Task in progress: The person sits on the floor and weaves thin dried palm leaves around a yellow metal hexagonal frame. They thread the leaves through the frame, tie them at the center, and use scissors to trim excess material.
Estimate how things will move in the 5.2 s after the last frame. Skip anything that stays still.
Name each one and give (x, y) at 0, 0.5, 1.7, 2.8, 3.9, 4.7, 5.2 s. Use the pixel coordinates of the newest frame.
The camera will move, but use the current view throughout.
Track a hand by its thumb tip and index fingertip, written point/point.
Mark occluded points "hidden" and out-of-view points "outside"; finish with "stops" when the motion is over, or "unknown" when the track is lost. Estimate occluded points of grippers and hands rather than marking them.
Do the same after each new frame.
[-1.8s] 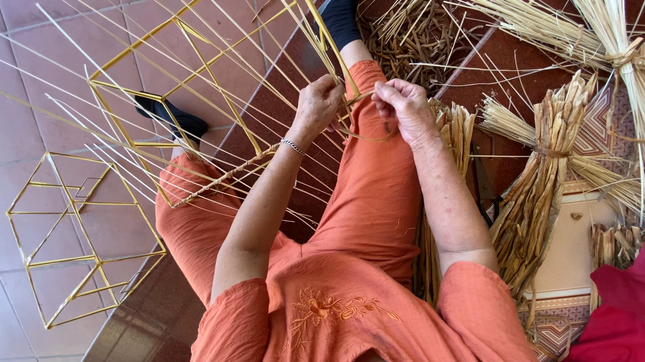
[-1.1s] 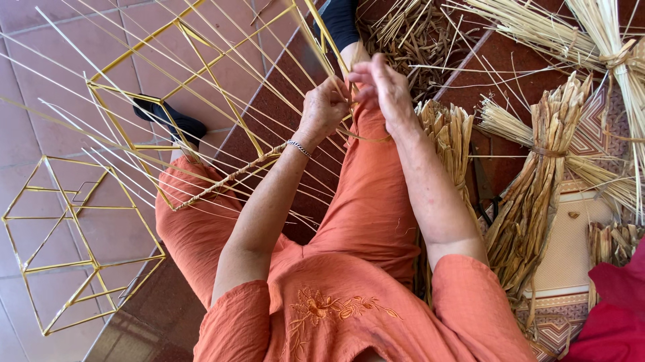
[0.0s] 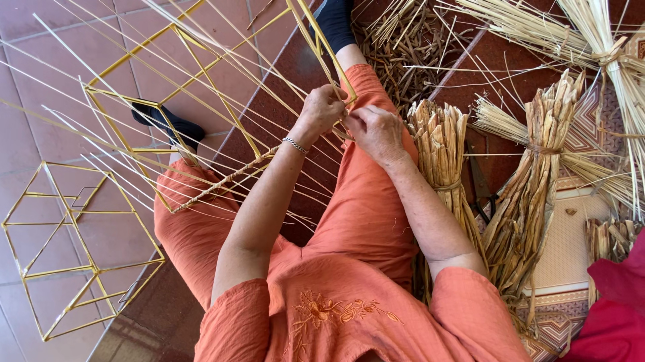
right hand: (349, 120)/(354, 119) (369, 101)/(369, 94) (356, 119)/(360, 108) (357, 86)/(360, 87) (354, 81)/(353, 81) (350, 91)/(350, 90) (350, 92)/(353, 84)

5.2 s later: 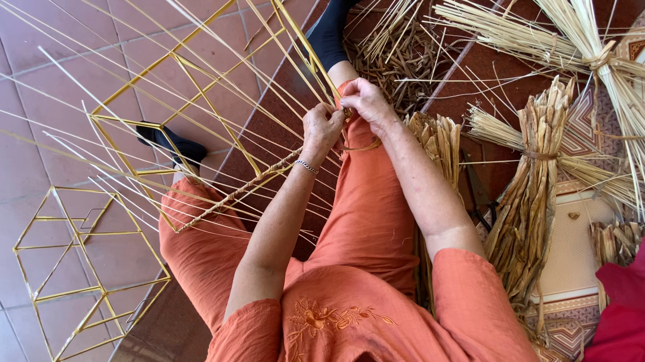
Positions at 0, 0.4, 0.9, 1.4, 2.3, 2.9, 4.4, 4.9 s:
black scissors: (480, 199) (480, 199) (480, 199) (480, 199) hidden hidden (485, 188) (497, 185)
dried palm leaf strip: (345, 125) (344, 125) (343, 125) (341, 127) (346, 128) (343, 124) (333, 169) (336, 184)
left hand: (341, 110)/(340, 116) (342, 111)/(342, 113) (342, 108)/(340, 114) (341, 108)/(342, 109) (350, 120)/(348, 118) (348, 115)/(328, 92) (327, 161)/(335, 162) (336, 177)/(347, 179)
right hand: (343, 102)/(346, 94) (350, 101)/(349, 95) (347, 101)/(349, 98) (349, 104)/(353, 109) (358, 121)/(359, 118) (361, 119)/(363, 125) (486, 198)/(499, 193) (493, 187)/(497, 182)

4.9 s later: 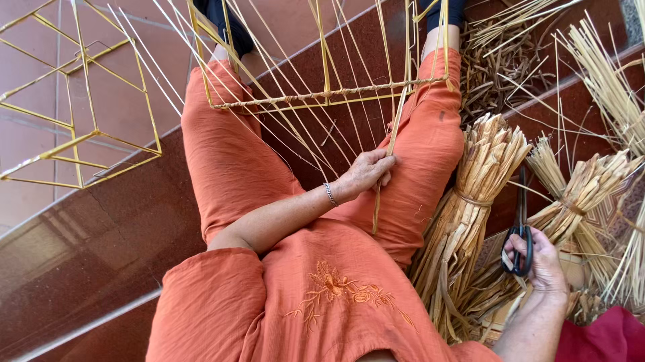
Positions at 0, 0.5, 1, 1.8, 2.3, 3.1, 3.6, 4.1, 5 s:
yellow metal frame with woven reeds: (317, 35) (317, 35) (317, 35) (317, 35) (317, 35) (317, 35) (317, 35) (332, 15) (320, 30)
black scissors: (520, 233) (515, 234) (527, 264) (473, 147) (456, 142) (524, 186) hidden hidden hidden
dried palm leaf strip: (386, 166) (383, 163) (387, 165) (381, 167) (380, 168) (331, 123) (331, 128) (387, 80) outside
left hand: (392, 159)/(398, 166) (390, 162)/(392, 169) (394, 163)/(398, 170) (385, 168)/(390, 175) (385, 170)/(390, 176) (335, 133)/(346, 133) (339, 131)/(343, 125) (233, 76)/(226, 74) (292, 56)/outside
right hand: (513, 233)/(515, 231) (503, 236)/(514, 223) (530, 264)/(506, 261) (468, 150)/(466, 169) (451, 135)/(449, 162) (514, 201)/(535, 188) (484, 155)/(482, 145) (399, 105)/(394, 103) (447, 16)/(448, 17)

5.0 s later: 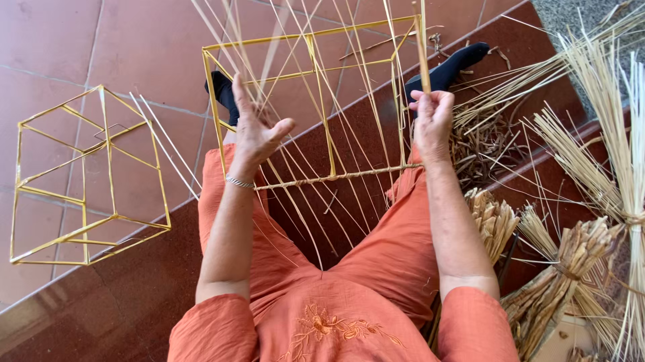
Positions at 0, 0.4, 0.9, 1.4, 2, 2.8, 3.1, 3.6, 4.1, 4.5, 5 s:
yellow metal frame with woven reeds: (317, 106) (317, 106) (317, 106) (317, 106) (318, 110) (319, 115) (322, 117) (321, 118) (317, 118) (311, 122) (317, 124)
dried palm leaf strip: (424, 70) (371, 98) (368, 77) (354, 80) (367, 89) (316, 75) (308, 72) (319, 54) (314, 60) (307, 80) (319, 68)
left hand: (295, 123)/(227, 74) (351, 89)/(277, 47) (336, 89)/(259, 56) (347, 83)/(276, 52) (331, 89)/(324, 82) (345, 98)/(306, 62) (339, 88)/(310, 61) (350, 98)/(326, 71) (326, 77)/(313, 68) (321, 76)/(315, 74) (318, 75)/(317, 71)
right hand: (426, 94)/(427, 94) (379, 111)/(386, 109) (376, 96)/(377, 97) (364, 114)/(369, 114) (400, 96)/(400, 97) (343, 83)/(332, 80) (316, 80)/(313, 80) (321, 58)/(317, 60) (319, 61)/(315, 57) (316, 77)/(311, 76) (323, 70)/(323, 65)

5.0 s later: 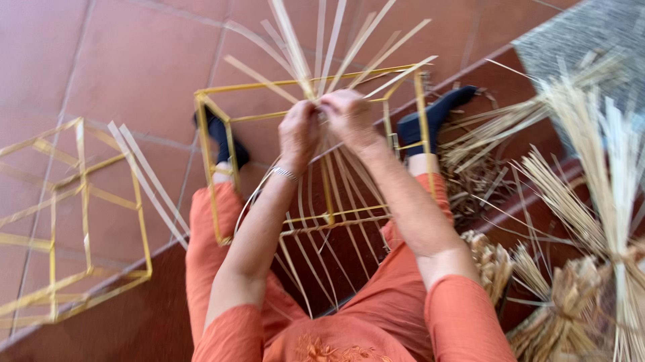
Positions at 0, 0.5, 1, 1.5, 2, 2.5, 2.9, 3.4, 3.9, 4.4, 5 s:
yellow metal frame with woven reeds: (317, 151) (319, 148) (327, 146) (324, 139) (323, 151) (331, 145) (327, 146) (327, 143) (323, 152) (327, 159) (325, 90)
dried palm leaf strip: (316, 103) (316, 100) (323, 104) (328, 106) (325, 115) (322, 107) (321, 113) (319, 107) (328, 112) (332, 115) (341, 12)
left hand: (315, 109)/(314, 105) (318, 108)/(321, 94) (330, 112)/(326, 103) (333, 114)/(328, 111) (326, 120)/(319, 114) (320, 110)/(321, 118) (289, 121)/(286, 132) (288, 125)/(287, 136) (230, 180)/(212, 166) (239, 181)/(252, 186) (195, 160)/(220, 168)
right hand: (321, 104)/(321, 100) (320, 100)/(323, 102) (324, 100)/(324, 110) (330, 100)/(329, 104) (331, 108)/(330, 120) (325, 103)/(338, 108) (338, 99)/(351, 107) (339, 93)/(353, 101) (421, 167)/(438, 159) (436, 178)/(424, 179) (524, 158)/(503, 133)

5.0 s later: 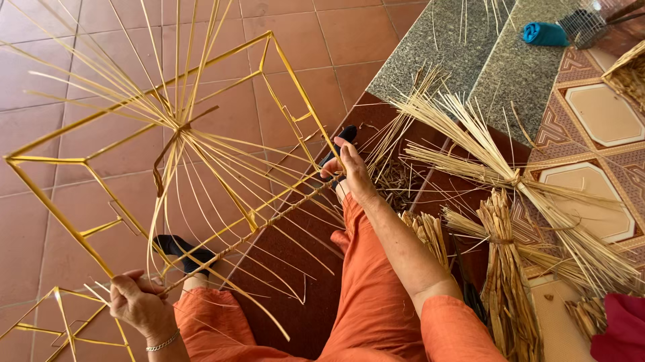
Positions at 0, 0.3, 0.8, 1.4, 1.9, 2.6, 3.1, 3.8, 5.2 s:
yellow metal frame with woven reeds: (192, 176) (201, 192) (185, 148) (216, 135) (207, 154) (188, 175) stops
bare yellow metal frame: (66, 330) (66, 330) (66, 330) (66, 330) outside (101, 257) (205, 197) (236, 226) (287, 198)
dried palm leaf strip: (179, 131) (182, 138) (140, 118) (201, 94) (200, 120) (178, 144) (178, 144) (178, 144) hidden
left hand: (114, 277)/(143, 276) (88, 276)/(123, 265) (95, 308)/(89, 302) outside outside (98, 355)/(90, 353) (212, 300)/(206, 310) (191, 204)/(202, 213) (186, 340)/outside
right hand: (343, 149)/(331, 144) (323, 154)/(317, 160) (284, 125)/(279, 134) (278, 123)/(274, 127) (265, 178)/(268, 181) (249, 135)/(239, 133) (326, 163)/(319, 160) (347, 223)/(341, 216) (369, 197)/(372, 219)

